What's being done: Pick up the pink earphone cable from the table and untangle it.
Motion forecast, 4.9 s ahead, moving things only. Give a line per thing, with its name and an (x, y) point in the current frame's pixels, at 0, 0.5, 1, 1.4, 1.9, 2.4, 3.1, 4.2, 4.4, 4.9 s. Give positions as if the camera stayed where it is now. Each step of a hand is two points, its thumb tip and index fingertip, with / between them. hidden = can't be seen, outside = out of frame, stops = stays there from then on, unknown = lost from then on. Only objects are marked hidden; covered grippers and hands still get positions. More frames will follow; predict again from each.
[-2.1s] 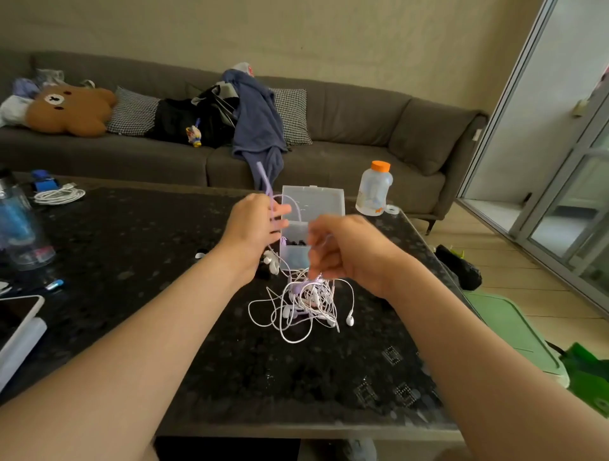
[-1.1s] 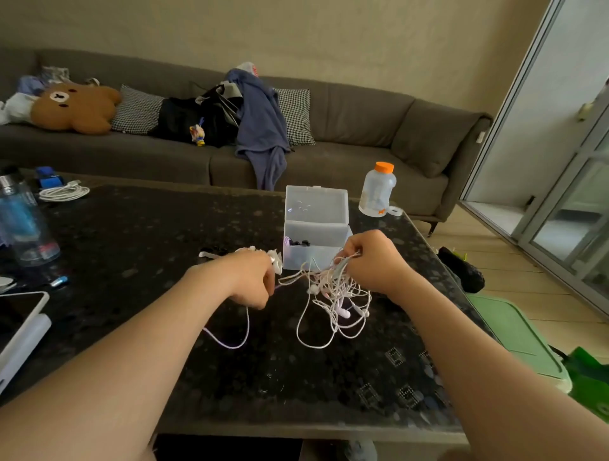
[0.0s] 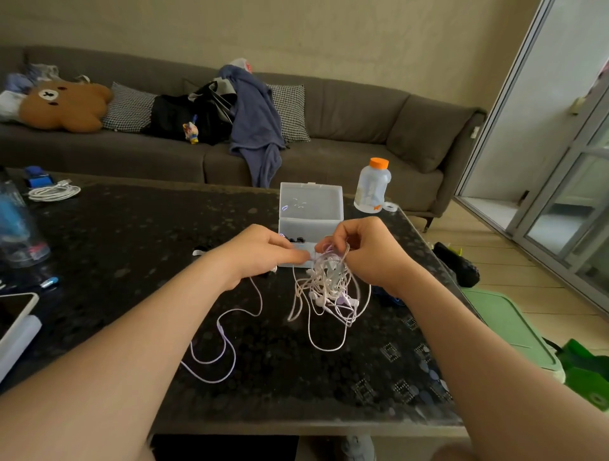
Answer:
pink-purple earphone cable: (233, 318) (249, 307) (246, 302) (244, 302) (237, 304) (254, 317) (249, 321) (263, 313) (263, 316) (258, 332)
tangled bunch of white earphones: (330, 285) (320, 293) (324, 296) (321, 296) (326, 289) (316, 303) (313, 293) (315, 322) (314, 318) (307, 279)
left hand: (311, 253)/(304, 254) (300, 217)/(300, 225) (302, 212)/(310, 217) (300, 215)/(305, 217) (256, 219)/(259, 218) (275, 181)/(276, 186) (272, 186)/(273, 187) (256, 183)/(268, 179) (242, 174)/(255, 170) (266, 199)/(286, 221)
right hand: (354, 262)/(343, 259) (322, 247)/(318, 248) (317, 222)/(310, 228) (321, 222)/(314, 227) (346, 185)/(331, 188) (315, 254)/(313, 255) (315, 207)/(324, 227) (308, 284)/(308, 281) (311, 271)/(317, 279) (315, 209)/(318, 219)

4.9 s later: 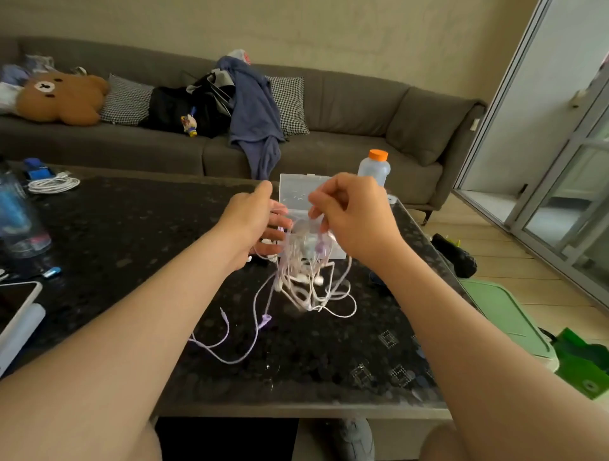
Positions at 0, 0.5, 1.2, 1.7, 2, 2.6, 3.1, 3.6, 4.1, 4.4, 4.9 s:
pink-purple earphone cable: (259, 318) (275, 337) (276, 329) (276, 327) (275, 328) (272, 332) (270, 333) (268, 334) stops
tangled bunch of white earphones: (307, 266) (323, 270) (312, 256) (309, 261) (308, 258) (304, 266) (300, 266) (292, 279) (305, 283) (302, 284) (302, 279)
left hand: (266, 188)/(286, 211) (328, 246)/(322, 245) (315, 222)/(306, 232) (313, 219)/(315, 230) (300, 215)/(311, 223) (314, 243)/(314, 241) (303, 234)/(312, 233) (307, 246)/(300, 246) (311, 249)/(296, 258) (300, 260)/(288, 263) (300, 259)/(303, 248)
right hand: (315, 198)/(318, 208) (310, 202)/(316, 210) (319, 230)/(324, 227) (317, 235)/(324, 233) (312, 232)/(311, 234) (311, 241)/(314, 236) (312, 253)/(311, 248) (315, 217)/(316, 227) (309, 248)/(315, 211) (306, 253)/(301, 237) (314, 251)/(304, 249)

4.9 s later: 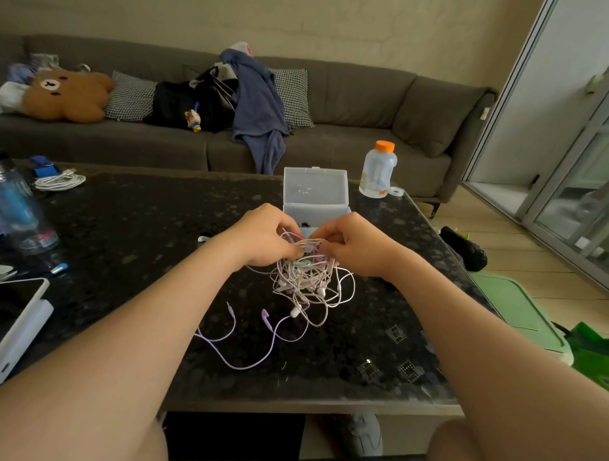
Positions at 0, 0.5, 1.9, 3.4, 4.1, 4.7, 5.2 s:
tangled bunch of white earphones: (307, 274) (302, 269) (304, 264) (293, 283) (295, 281) (311, 277) (313, 279)
left hand: (306, 253)/(308, 242) (305, 238)/(307, 237) (296, 231)/(304, 233) (251, 163)/(270, 158) (250, 174)/(270, 151) (313, 251)/(301, 249) (309, 237)/(306, 235)
right hand: (319, 245)/(309, 243) (316, 239)/(312, 246) (314, 237)/(313, 236) (318, 257)/(314, 272) (310, 248)/(307, 257) (323, 241)/(327, 258) (325, 246)/(318, 241)

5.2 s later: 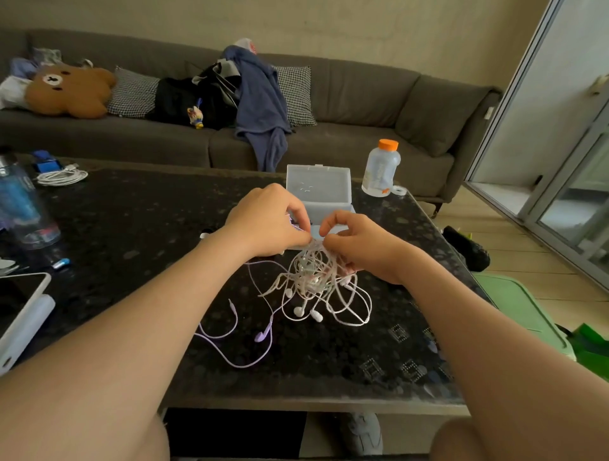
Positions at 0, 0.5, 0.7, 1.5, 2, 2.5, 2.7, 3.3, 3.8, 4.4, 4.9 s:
pink-purple earphone cable: (267, 328) (268, 325) (269, 325) (279, 318) (274, 315) (255, 306) (254, 304) (273, 292) (277, 282) (291, 282) (291, 300)
tangled bunch of white earphones: (317, 277) (321, 278) (325, 274) (322, 257) (363, 299) stops
left hand: (313, 234)/(309, 233) (306, 226)/(307, 227) (302, 228)/(304, 231) (292, 203)/(296, 206) (261, 152)/(262, 155) (278, 157)/(280, 170) (273, 175)/(293, 180) (300, 203)/(316, 201) (324, 217)/(306, 201) (298, 196)/(304, 210) (297, 180)/(308, 196)
right hand: (328, 244)/(321, 239) (315, 238)/(310, 242) (320, 233)/(313, 240) (328, 207)/(317, 206) (336, 262)/(333, 258) (283, 277)/(285, 240) (262, 264)/(270, 246) (326, 203)/(311, 199) (343, 185)/(323, 175) (335, 188)/(330, 193) (351, 219)/(358, 228)

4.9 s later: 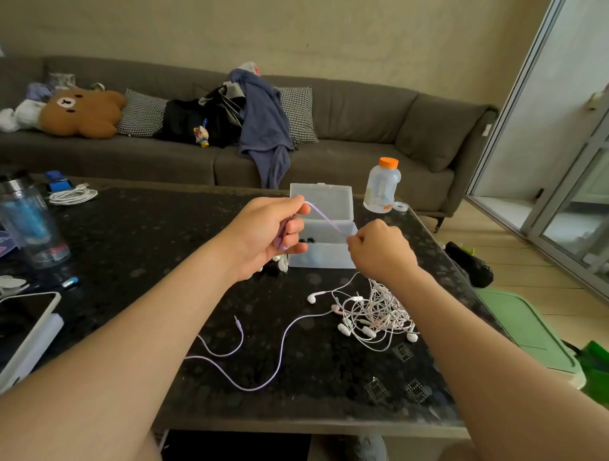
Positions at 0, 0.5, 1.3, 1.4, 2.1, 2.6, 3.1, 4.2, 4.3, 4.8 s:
pink-purple earphone cable: (295, 318) (293, 308) (293, 315) (293, 318) (307, 276) (300, 234) (312, 264) (318, 230) (321, 225) (308, 214)
left hand: (300, 201)/(310, 217) (301, 208)/(306, 229) (307, 209)/(322, 213) (299, 208)/(314, 208) (307, 219)/(323, 232) (308, 200)/(319, 203) (306, 228)/(324, 234) (306, 225)/(325, 233) (306, 223)/(328, 230) (308, 203)/(323, 202)
right hand: (353, 238)/(360, 246) (300, 298)/(304, 309) (314, 231)/(317, 264) (307, 241)/(310, 274) (334, 202)/(331, 231) (305, 239)/(301, 251) (346, 204)/(340, 209) (341, 205)/(329, 207) (348, 203)/(334, 207) (308, 227)/(302, 252)

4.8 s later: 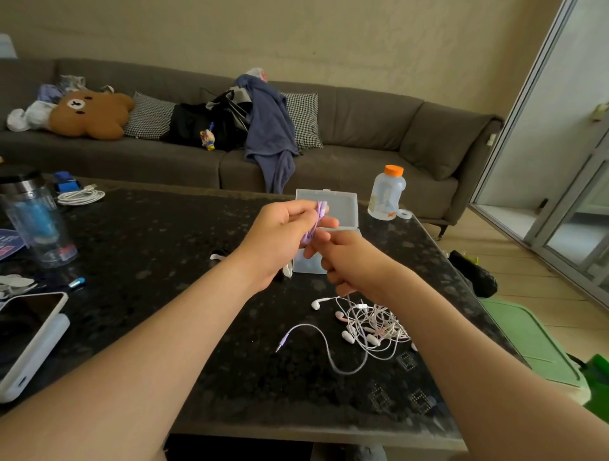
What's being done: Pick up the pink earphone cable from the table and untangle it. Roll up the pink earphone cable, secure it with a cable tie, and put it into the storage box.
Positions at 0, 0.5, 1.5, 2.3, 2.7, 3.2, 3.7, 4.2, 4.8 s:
pink-purple earphone cable: (315, 221) (313, 234) (314, 240) (307, 235) (309, 236) (303, 231) (303, 228) (268, 224) (252, 223)
black cable tie: hidden hidden hidden hidden hidden (276, 274) (276, 274) (276, 274) (271, 257)
left hand: (315, 211)/(331, 210) (307, 227)/(322, 237) (308, 234)/(331, 242) (296, 236)/(315, 245) (322, 224)/(321, 246) (303, 215)/(318, 224) (297, 204)/(311, 225) (264, 209)/(276, 214) (244, 207)/(254, 217)
right hand: (315, 234)/(308, 259) (336, 207)/(332, 225) (348, 208)/(340, 224) (322, 228)/(317, 251) (338, 216)/(325, 223) (323, 223)/(315, 245) (313, 216)/(310, 238) (301, 246)/(295, 255) (274, 269)/(273, 257)

